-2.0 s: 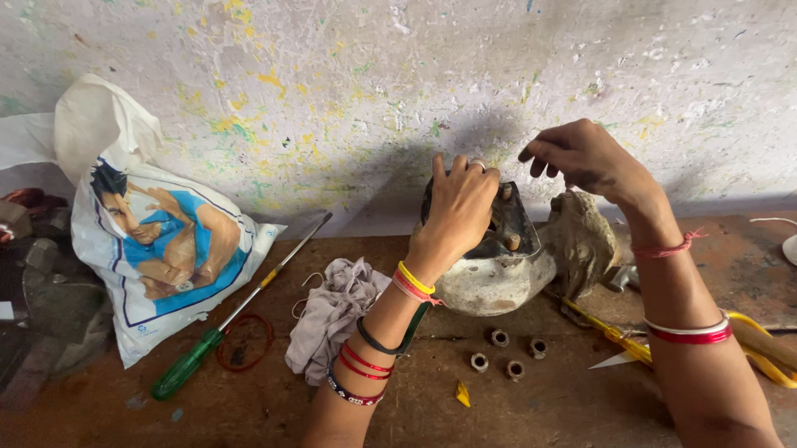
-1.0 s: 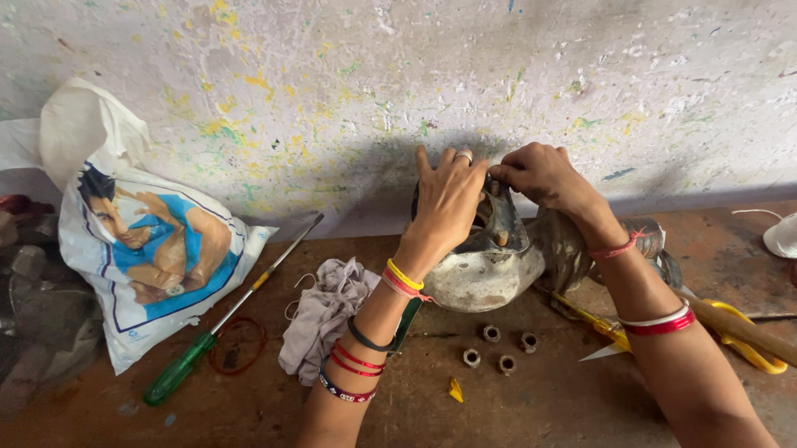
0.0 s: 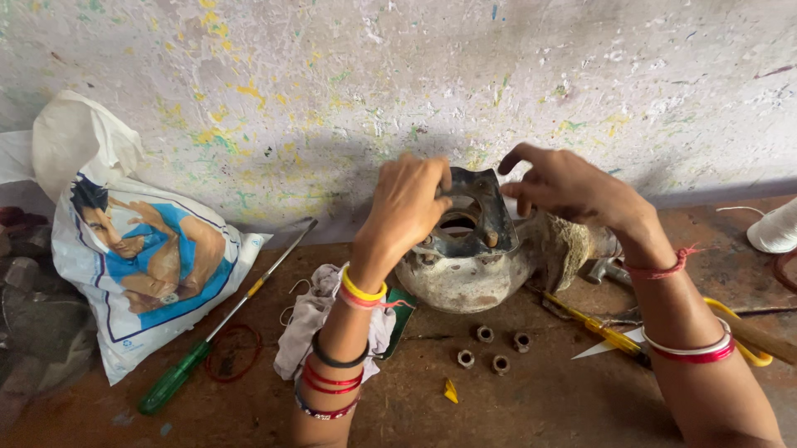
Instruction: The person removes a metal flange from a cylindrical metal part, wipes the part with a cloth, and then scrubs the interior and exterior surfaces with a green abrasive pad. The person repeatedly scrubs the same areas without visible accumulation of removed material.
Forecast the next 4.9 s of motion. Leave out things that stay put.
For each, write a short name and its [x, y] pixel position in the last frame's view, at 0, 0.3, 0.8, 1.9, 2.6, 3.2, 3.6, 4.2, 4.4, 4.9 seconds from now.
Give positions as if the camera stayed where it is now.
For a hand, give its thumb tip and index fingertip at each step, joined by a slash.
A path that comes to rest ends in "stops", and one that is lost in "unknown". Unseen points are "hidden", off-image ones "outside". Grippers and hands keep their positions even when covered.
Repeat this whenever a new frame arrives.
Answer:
dark square flange plate with holes: [461, 212] [456, 205] [458, 201] [458, 200] [461, 198] [440, 176] [455, 153] [423, 168] [387, 177] [228, 250]
left hand: [452, 206]/[445, 188] [474, 273]/[465, 221] [471, 245]/[465, 224] [463, 251]/[466, 223] [462, 247]/[469, 218] [444, 235]/[441, 193] [416, 156]/[379, 115] [388, 160]/[390, 127] [360, 165]/[360, 128] [191, 216]/[192, 186]
right hand: [503, 188]/[503, 174] [492, 217]/[490, 191] [486, 213]/[483, 185] [495, 209]/[488, 184] [495, 203]/[493, 183] [476, 174]/[486, 163] [504, 150]/[516, 150] [479, 182]/[482, 164] [474, 188]/[477, 174] [466, 186]/[452, 180]

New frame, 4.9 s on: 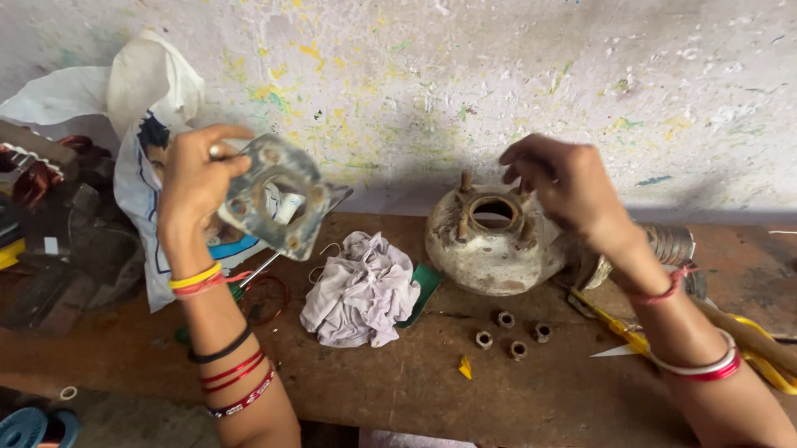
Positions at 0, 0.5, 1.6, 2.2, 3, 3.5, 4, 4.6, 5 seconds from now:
dark square flange plate with holes: [281, 199] [276, 262] [293, 267] stops
pale lilac cloth rag: [360, 290] [346, 291] [499, 158] [496, 148] [499, 140] [464, 126] [473, 131] [472, 151] [502, 150]
left hand: [248, 164]/[252, 136] [263, 225]/[270, 205] [509, 134]/[499, 95] [467, 110]/[515, 112] [504, 130]/[515, 139] [471, 123]/[483, 123] [424, 74]/[464, 104] [446, 114]/[466, 132] [515, 140]/[525, 144]
right hand: [519, 166]/[505, 158] [356, 298]/[331, 270] [500, 133]/[499, 134] [502, 119]/[519, 79] [518, 128]/[540, 87] [502, 131]/[512, 91] [524, 120]/[525, 105] [546, 115]/[542, 83] [513, 137]/[524, 105]

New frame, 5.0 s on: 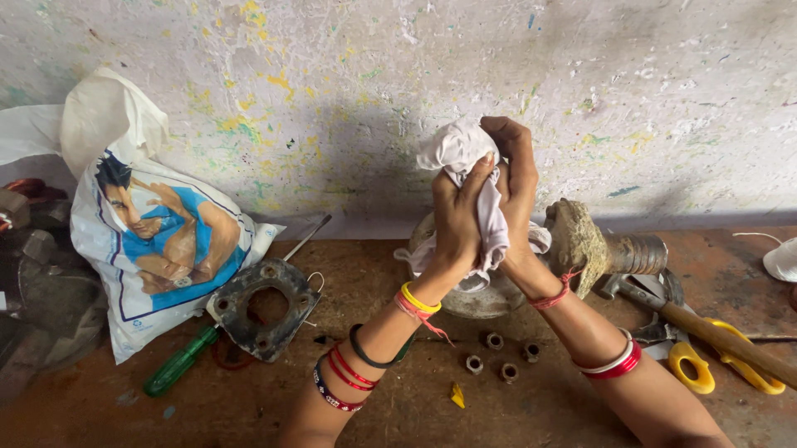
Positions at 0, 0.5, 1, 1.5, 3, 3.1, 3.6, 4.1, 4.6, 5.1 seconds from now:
pale lilac cloth rag: [471, 180] [441, 181] [450, 240] [503, 228] [510, 241] [518, 237] [509, 251] [491, 215] [510, 222] [440, 213]
left hand: [483, 163]/[493, 166] [388, 113]/[452, 115] [384, 114]/[400, 112] [389, 117]/[405, 118] [417, 138]/[422, 137] [417, 137]/[422, 136] [417, 139]/[422, 140] [419, 143]/[424, 140] [422, 144]/[426, 140] [395, 117]/[380, 101]
right hand: [480, 161]/[489, 129] [455, 166]/[450, 127] [457, 237]/[432, 200] [426, 245]/[408, 220] [532, 271]/[470, 260] [527, 242]/[488, 246] [490, 220]/[504, 231] [490, 201]/[453, 188] [480, 187]/[514, 208] [428, 210]/[408, 181]

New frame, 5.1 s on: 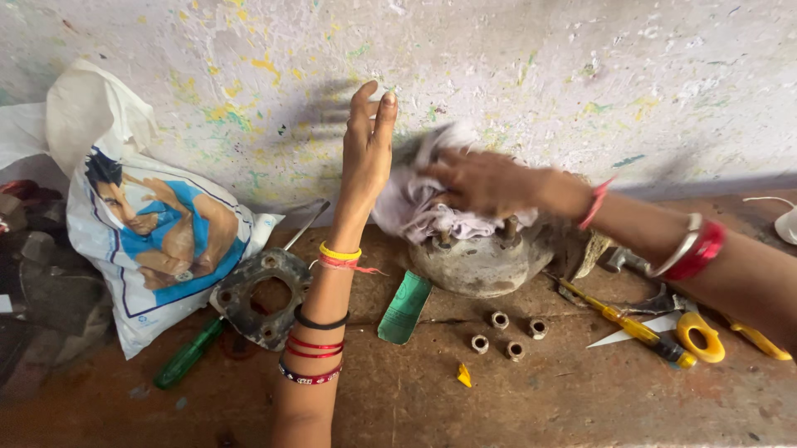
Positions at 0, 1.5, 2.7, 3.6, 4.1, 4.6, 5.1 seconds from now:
pale lilac cloth rag: [436, 199] [308, 274] stops
green abrasive pad: [405, 307] [403, 313] [496, 209] [467, 201] [457, 201] [455, 213] [450, 203]
left hand: [389, 98]/[372, 83] [358, 203]/[341, 152] [471, 201]/[467, 194] [458, 190]/[451, 179] [449, 160]/[449, 135] [440, 175]/[450, 182] [435, 174]/[442, 192]
right hand: [426, 195]/[405, 167] [444, 330]/[389, 310] [495, 204]/[489, 193] [477, 215]/[469, 199] [463, 217]/[460, 201] [465, 229]/[452, 213] [442, 207]/[442, 174]

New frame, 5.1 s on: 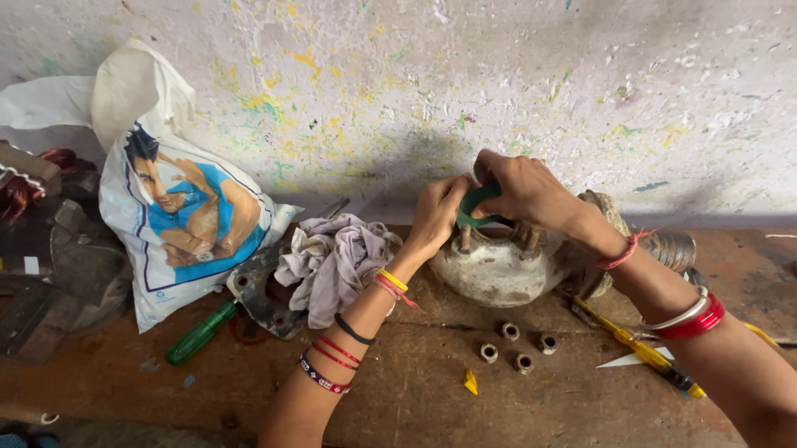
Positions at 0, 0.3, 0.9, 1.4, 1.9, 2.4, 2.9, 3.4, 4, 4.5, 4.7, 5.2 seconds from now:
green abrasive pad: [478, 207] [477, 205] [477, 214] [475, 211] [482, 222] [483, 217] [489, 226] [485, 220] [508, 234] [496, 250] [495, 255] [487, 255]
left hand: [465, 177]/[469, 196] [464, 179]/[470, 192] [460, 177]/[465, 180] [460, 178]/[465, 184] [461, 177]/[465, 192] [462, 177]/[464, 195] [460, 177]/[463, 192] [451, 170]/[456, 201] [478, 183]/[473, 189] [473, 181]/[466, 203] [473, 179]/[467, 204] [478, 190]/[469, 210]
right hand: [470, 210]/[472, 178] [469, 221]/[485, 193] [472, 225]/[476, 204] [463, 220]/[476, 200] [484, 240]/[482, 207] [474, 225]/[485, 206] [471, 241]/[476, 225] [467, 216]/[468, 205] [501, 279]/[507, 209] [467, 304]/[497, 242] [483, 309]/[498, 239] [507, 281]/[484, 237]

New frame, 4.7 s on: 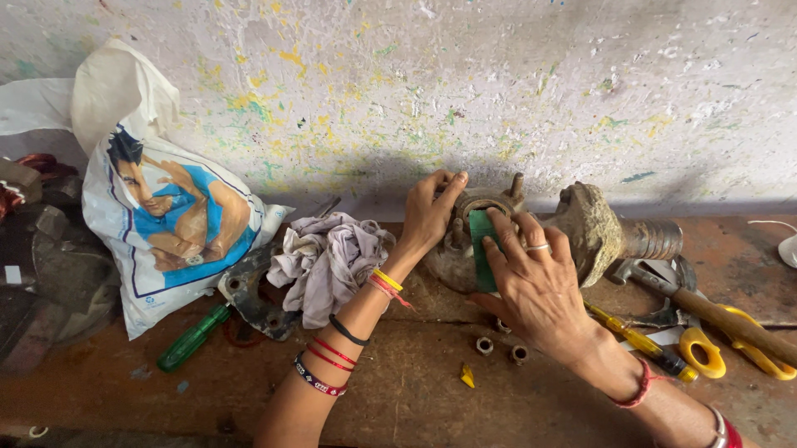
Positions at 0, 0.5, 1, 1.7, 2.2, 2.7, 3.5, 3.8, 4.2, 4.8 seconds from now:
green abrasive pad: [486, 249] [478, 249] [477, 266] [473, 243] [476, 268] [474, 261] [474, 261] [477, 265] [480, 268] [550, 198]
right hand: [476, 303]/[489, 233] [498, 275]/[475, 232] [505, 279]/[474, 234] [500, 263]/[473, 224] [498, 261]/[470, 223] [502, 265]/[478, 225] [500, 261]/[473, 220] [498, 265]/[478, 223] [502, 275]/[476, 232] [547, 206]/[544, 188]

